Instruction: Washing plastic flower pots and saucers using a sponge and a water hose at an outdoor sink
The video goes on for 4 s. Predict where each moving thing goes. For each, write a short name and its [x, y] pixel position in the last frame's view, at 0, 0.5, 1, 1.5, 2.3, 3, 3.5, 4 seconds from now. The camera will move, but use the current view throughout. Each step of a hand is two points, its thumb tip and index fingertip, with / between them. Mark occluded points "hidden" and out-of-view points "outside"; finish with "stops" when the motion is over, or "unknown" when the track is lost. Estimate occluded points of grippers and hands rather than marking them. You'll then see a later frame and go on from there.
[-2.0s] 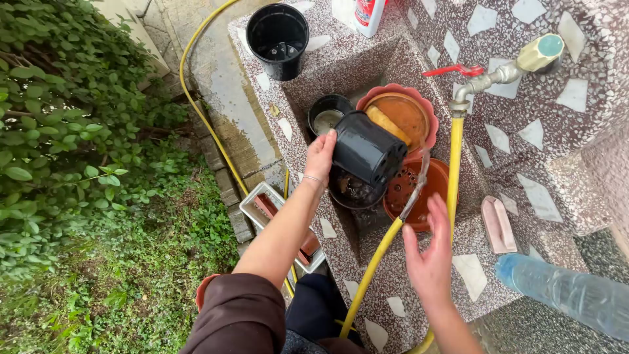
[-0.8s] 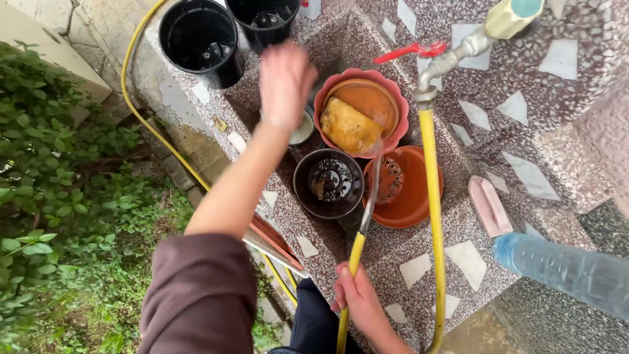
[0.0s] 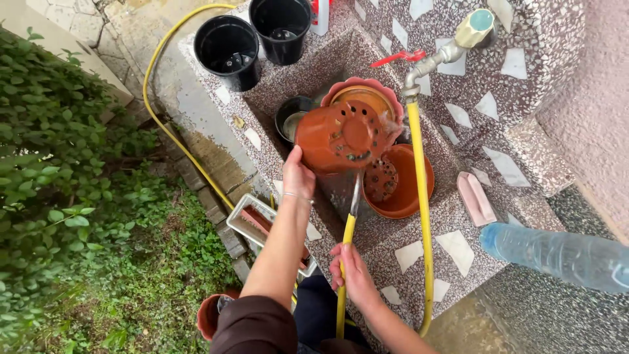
terracotta-colored pot with dark interior: [336, 138] [335, 139] [306, 136] [298, 148] [320, 89] [339, 146] [343, 153] [304, 109]
yellow sponge: [351, 124] [351, 124] [351, 124] [344, 123] [354, 116] [343, 104] [343, 110] [333, 137]
yellow water hose: [343, 265] [335, 261] [356, 270] stops
left hand: [300, 147]/[305, 138] [306, 144]/[312, 140] [272, 144]/[281, 139] [261, 149]/[274, 141] [301, 91]/[322, 90] [333, 125]/[338, 152] [326, 140]/[313, 165] [252, 117]/[278, 110]
right hand: [345, 245]/[331, 256] [337, 236]/[323, 246] [361, 145]/[358, 144] [352, 138]/[362, 133] [344, 142]/[343, 130] [344, 117]/[347, 102] [330, 107]/[325, 97] [338, 118]/[354, 104]

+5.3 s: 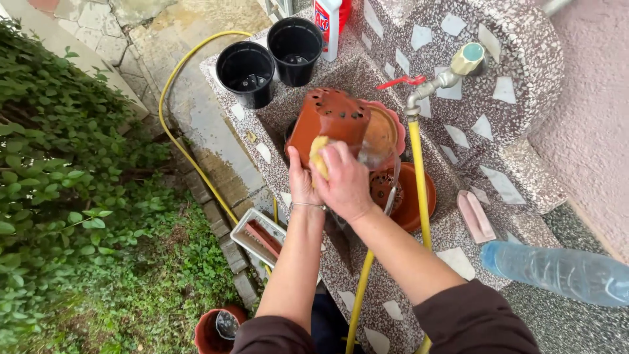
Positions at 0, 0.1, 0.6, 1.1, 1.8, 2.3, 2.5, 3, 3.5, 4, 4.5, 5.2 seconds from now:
terracotta-colored pot with dark interior: [329, 124] [318, 134] [319, 154] [321, 126] [332, 177] [343, 162] [352, 162] [350, 173] [364, 172] [317, 176] [299, 176] [251, 34]
yellow sponge: [320, 153] [344, 145] [355, 143] [332, 150] [359, 137] [379, 256] [388, 250] stops
yellow water hose: [361, 290] [361, 290] [361, 290] [361, 290] [361, 290] [361, 290] [353, 270] [374, 278] [371, 281] [367, 283] [358, 277] [359, 272]
left hand: [297, 147]/[314, 141] [281, 141]/[298, 134] [288, 142]/[298, 145] [284, 139]/[310, 136] [324, 171]/[313, 184] [345, 194]/[345, 192] [354, 195]/[357, 193] [342, 193]/[344, 196] [344, 169]/[343, 170] [287, 187]/[296, 189] [266, 189]/[279, 190] [236, 56]/[236, 46]
right hand: [311, 167]/[319, 155] [340, 147]/[345, 142] [351, 122]/[356, 129] [314, 174]/[317, 156] [336, 123]/[331, 125] [363, 245]/[381, 229] [361, 228]/[349, 235] [374, 231]/[363, 245] [373, 237]/[360, 251] [369, 234]/[359, 246] [356, 232]/[346, 246] [359, 231]/[350, 244]

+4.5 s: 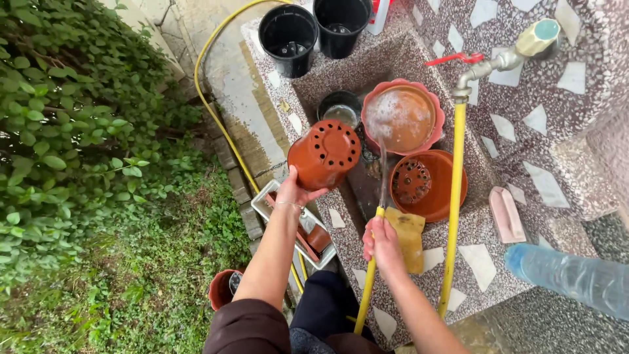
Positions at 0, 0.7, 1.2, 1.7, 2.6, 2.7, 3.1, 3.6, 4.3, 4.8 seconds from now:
terracotta-colored pot with dark interior: [324, 154] outside [320, 15] [322, 35] stops
large orange plastic flower pot: [428, 186] [428, 186] [428, 186] [428, 186] [428, 186] [425, 186] [434, 185] [395, 166] [353, 173] [369, 178]
yellow water hose: [372, 261] [375, 247] [375, 240] [372, 242] [397, 254] [394, 261] [398, 282] [398, 291] [380, 307] [377, 296]
left hand: [291, 163]/[303, 167] [278, 22]/[279, 12] [302, 42]/[311, 39] [326, 80]/[330, 89] [381, 199]/[407, 190] [383, 192]/[387, 194] [391, 193]/[392, 196] [372, 172]/[374, 166] [311, 170]/[314, 175] [343, 179]/[339, 176]
right hand: [377, 216]/[364, 229] [379, 215]/[369, 227] [378, 218]/[369, 230] [368, 219]/[361, 233] [397, 232]/[388, 243] [394, 236]/[384, 247] [405, 254]/[389, 245] [405, 253]/[387, 254] [381, 264]/[367, 272] [378, 247]/[365, 257]

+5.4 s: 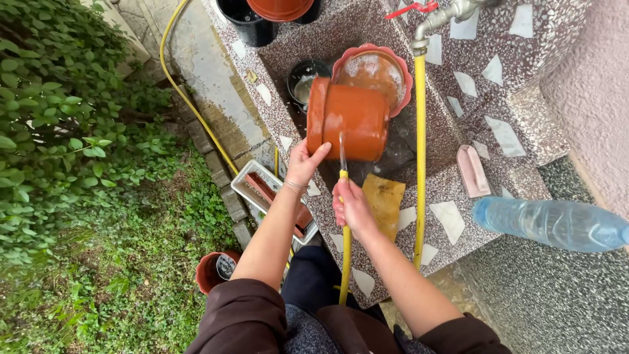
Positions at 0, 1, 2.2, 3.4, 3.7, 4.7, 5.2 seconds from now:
large orange plastic flower pot: [347, 121] [341, 105] [331, 99] [333, 115] [345, 121] [324, 78] [312, 100]
yellow sponge: [383, 206] [376, 190] [361, 47] [334, 49] [372, 47] [323, 121] [380, 115]
left hand: [333, 143]/[328, 135] [326, 136]/[324, 131] [298, 127]/[295, 113] [329, 129]/[317, 135] [306, 137]/[305, 129] [286, 103]/[293, 95] [262, 124]/[267, 117]
right hand: [343, 178]/[334, 193] [379, 197]/[386, 177] [346, 29]/[350, 22] [332, 66]/[340, 35] [355, 27]/[359, 35] [310, 136]/[326, 117] [384, 99]/[401, 98]

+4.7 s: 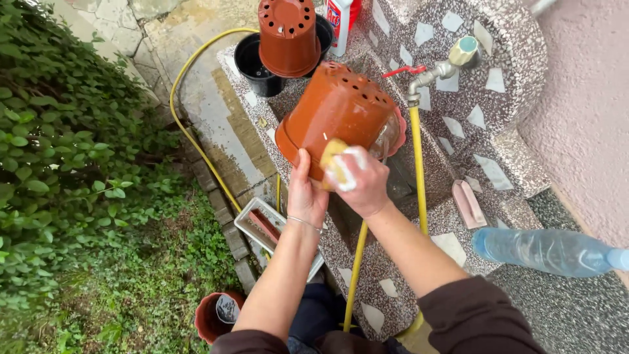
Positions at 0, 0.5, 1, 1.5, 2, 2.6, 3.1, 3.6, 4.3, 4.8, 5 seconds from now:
large orange plastic flower pot: [334, 123] [324, 142] [330, 137] [355, 158] [356, 150] [347, 159] [362, 154] [365, 153] [336, 138] [319, 123] [303, 119]
yellow sponge: [334, 159] [382, 153] [403, 248] stops
yellow water hose: [358, 258] [358, 258] [361, 233] [366, 240] [358, 259] [382, 266] [369, 264] [375, 262] [362, 247] [368, 248] [368, 248]
left hand: [302, 145]/[307, 137] [280, 163]/[283, 156] [312, 152]/[312, 145] [340, 174]/[341, 169] [355, 177]/[358, 166] [318, 175]/[321, 176] [326, 169]/[329, 171] [332, 175]/[334, 177] [310, 143]/[305, 146] [286, 140]/[297, 146] [269, 142]/[286, 143]
right hand: [324, 172]/[338, 156] [386, 140]/[400, 138] [371, 194]/[376, 190] [366, 192]/[354, 205] [347, 206]/[337, 221] [383, 205]/[372, 218] [367, 206]/[357, 219] [386, 203]/[373, 218] [377, 183]/[364, 187] [369, 150]/[370, 171] [388, 162]/[377, 164]

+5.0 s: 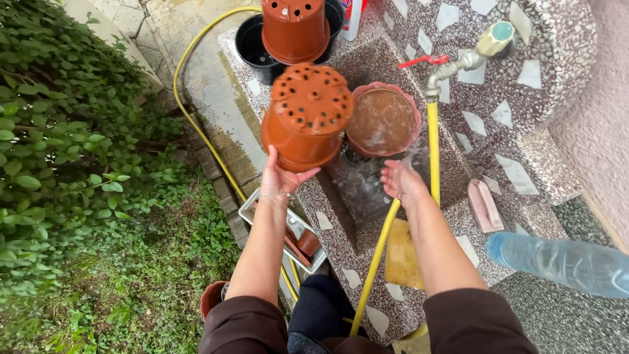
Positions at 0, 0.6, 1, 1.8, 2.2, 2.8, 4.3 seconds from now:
large orange plastic flower pot: [307, 116] [274, 116] [272, 136] [334, 180] [531, 257] [491, 270] [486, 319]
clear blue plastic water bottle: [562, 264] [562, 264] [562, 264] [562, 264] [608, 269] [597, 274] [553, 261]
left hand: [270, 141]/[289, 141] [244, 142]/[260, 148] [244, 158]/[269, 159] [357, 176]/[367, 182] [547, 202]/[507, 198] [496, 239]/[481, 249] [437, 265]/[430, 260]
right hand: [399, 162]/[387, 163] [409, 185]/[392, 184] [397, 198]/[387, 198] [547, 298]/[591, 311] [628, 277]/outside outside [547, 326]/[539, 319]

